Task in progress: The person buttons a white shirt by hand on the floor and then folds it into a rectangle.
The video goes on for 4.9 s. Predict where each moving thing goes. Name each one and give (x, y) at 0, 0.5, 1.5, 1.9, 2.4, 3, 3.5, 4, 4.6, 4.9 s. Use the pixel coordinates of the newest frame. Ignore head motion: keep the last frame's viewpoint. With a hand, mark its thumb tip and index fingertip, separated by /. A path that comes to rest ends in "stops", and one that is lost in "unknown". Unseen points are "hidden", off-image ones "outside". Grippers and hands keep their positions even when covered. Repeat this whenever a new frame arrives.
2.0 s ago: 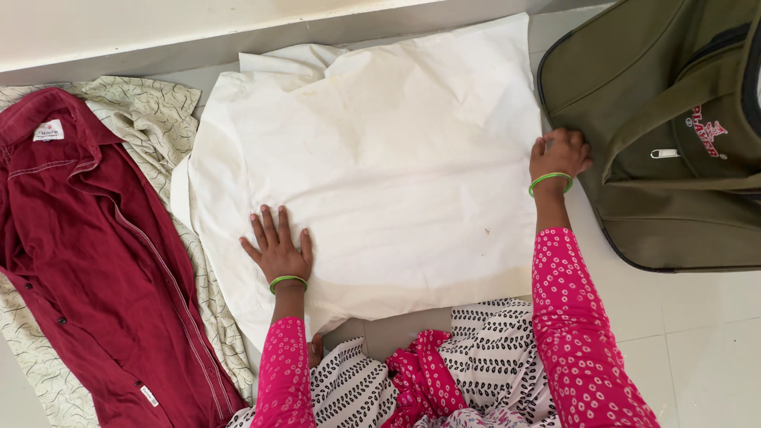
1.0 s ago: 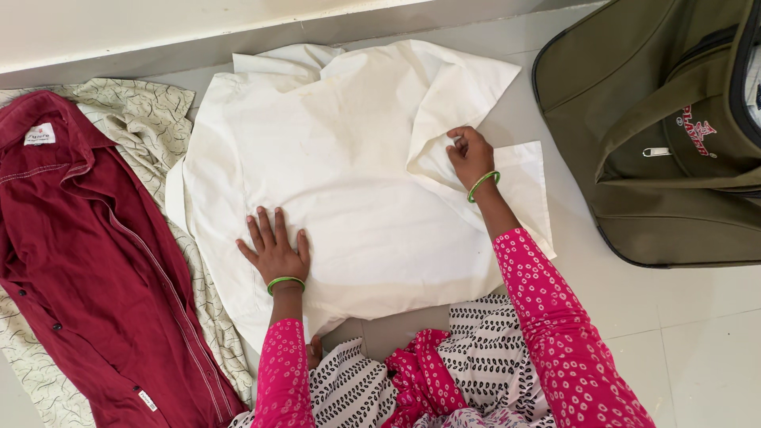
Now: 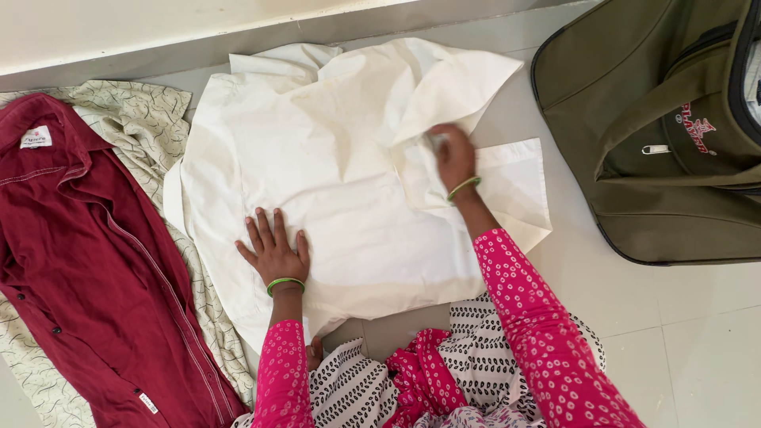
right hand: (446, 146)/(437, 133) (442, 143)/(447, 122) (385, 211)/(389, 176) (496, 168)/(499, 159) (515, 86)/(517, 78) (495, 68)/(498, 52) (509, 33)/outside (478, 199)/(482, 164) (522, 250)/(525, 225) (538, 262)/(543, 235)

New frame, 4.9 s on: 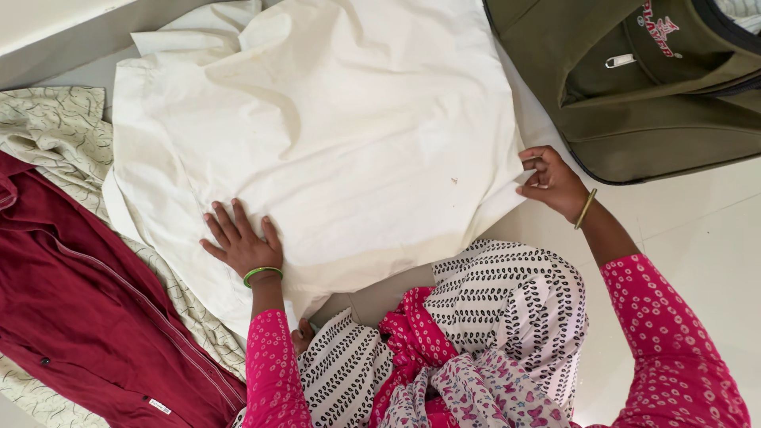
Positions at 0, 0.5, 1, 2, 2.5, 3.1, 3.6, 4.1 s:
right hand: (517, 189)/(521, 160) (537, 214)/(536, 207) (506, 175)/(504, 157) (390, 159)/(378, 120) (442, 72)/(450, 37) (453, 91)/(460, 53) (424, 203)/(411, 165) (492, 231)/(487, 193)

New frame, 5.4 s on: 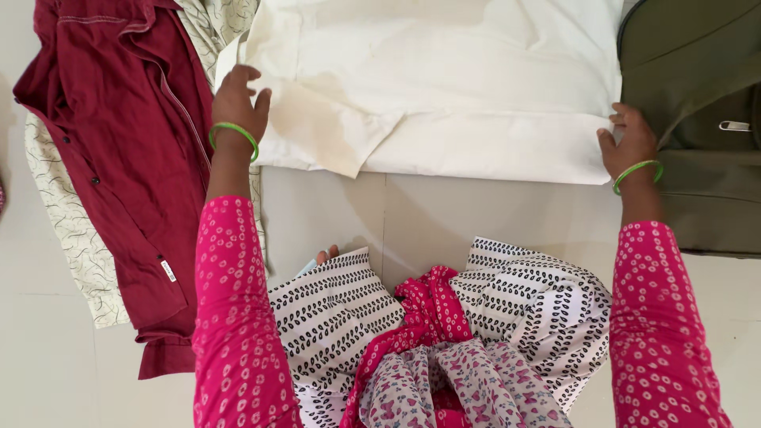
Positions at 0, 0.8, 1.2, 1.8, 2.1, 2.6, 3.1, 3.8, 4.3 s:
white short-sleeved shirt: (430, 71) (426, 90) (434, 127) (436, 120) (434, 119) (423, 123) (418, 127) (408, 121) (406, 124)
left hand: (267, 93)/(254, 79) (262, 166)/(253, 167) (260, 196)/(257, 189) (287, 151)/(272, 153) (277, 147)/(261, 139) (289, 215)/(281, 180) (264, 182)/(257, 169) (286, 179)/(277, 168) (287, 172)/(284, 140)
right hand: (602, 133)/(617, 113) (591, 196)/(610, 167) (600, 213)/(615, 189) (591, 168)/(596, 169) (589, 167)/(595, 158) (526, 211)/(534, 172) (543, 182)/(556, 158) (358, 208)/(354, 201) (380, 194)/(376, 191)

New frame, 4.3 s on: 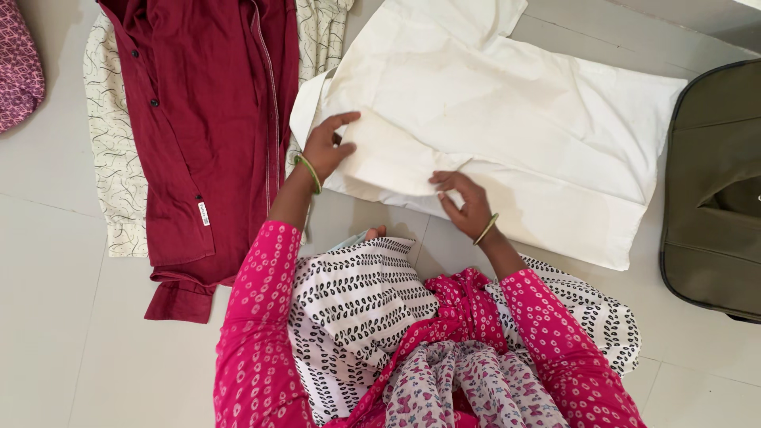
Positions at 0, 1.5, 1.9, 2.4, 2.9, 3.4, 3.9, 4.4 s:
white short-sleeved shirt: (480, 136) (490, 141) (490, 153) (473, 188) (486, 179) (489, 176) (489, 157) (471, 167)
left hand: (354, 150)/(358, 119) (371, 146)/(358, 112) (403, 147)/(398, 107) (446, 181)/(457, 152) (365, 70)/(351, 50) (389, 27)/(381, 25) (371, 13)/(366, 8) (408, 128)/(405, 101)
right hand: (441, 194)/(439, 190) (556, 200)/(587, 170) (549, 201)/(567, 170) (497, 231)/(501, 192) (663, 177)/(680, 158) (685, 145)/(682, 143) (723, 127)/(723, 121) (643, 185)/(677, 171)

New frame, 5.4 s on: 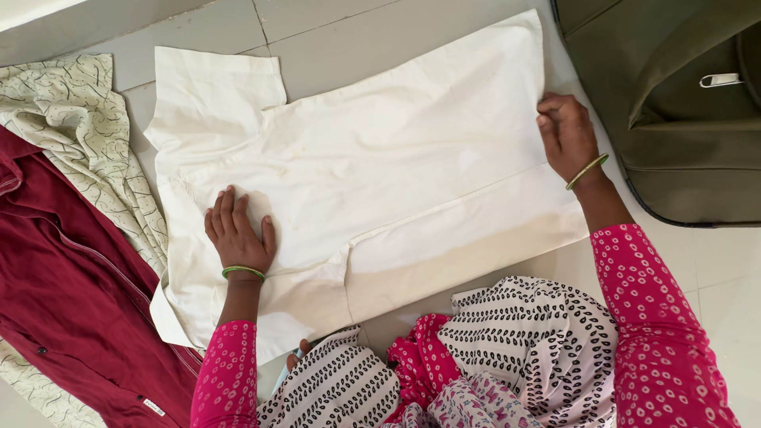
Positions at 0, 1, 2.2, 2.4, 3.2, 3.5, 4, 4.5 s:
white short-sleeved shirt: (359, 202) (367, 197) (374, 198) (375, 196) (388, 208) (392, 208) (401, 210) (385, 210)
left hand: (266, 216)/(243, 194) (311, 193)/(302, 167) (208, 191)/(166, 165) (324, 206)/(306, 163) (272, 208)/(242, 172) (300, 210)/(279, 167) (206, 145)/(183, 141) (184, 169)/(174, 154)
right hand: (540, 117)/(548, 106) (451, 180)/(447, 137) (481, 100)/(491, 50) (425, 148)/(416, 99) (512, 157)/(523, 113) (481, 163)/(483, 114) (563, 82)/(565, 53) (579, 98)/(578, 101)

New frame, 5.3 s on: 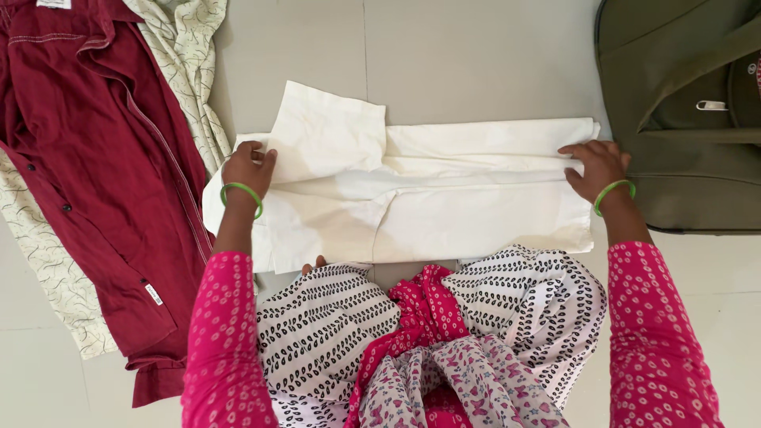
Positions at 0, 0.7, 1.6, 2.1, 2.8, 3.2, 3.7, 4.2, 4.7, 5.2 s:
white short-sleeved shirt: (410, 190) (406, 195) (401, 192) (402, 194) (410, 193) (409, 193) (409, 186) (411, 192) (414, 191) (424, 121)
left hand: (275, 154)/(262, 150) (268, 167)/(259, 170) (272, 167)/(267, 169) (276, 193)/(266, 176) (331, 207)/(328, 168) (300, 219)/(301, 188) (357, 173)/(351, 139) (317, 167)/(307, 129) (347, 214)/(342, 176) (374, 113)/(371, 65)
right hand: (569, 174)/(564, 158) (502, 162)/(490, 151) (379, 175)/(378, 171) (382, 185)/(374, 177) (357, 207)/(362, 166) (455, 207)/(461, 165) (426, 171)/(434, 131) (564, 154)/(600, 123) (501, 191)/(496, 157) (519, 202)/(521, 164)

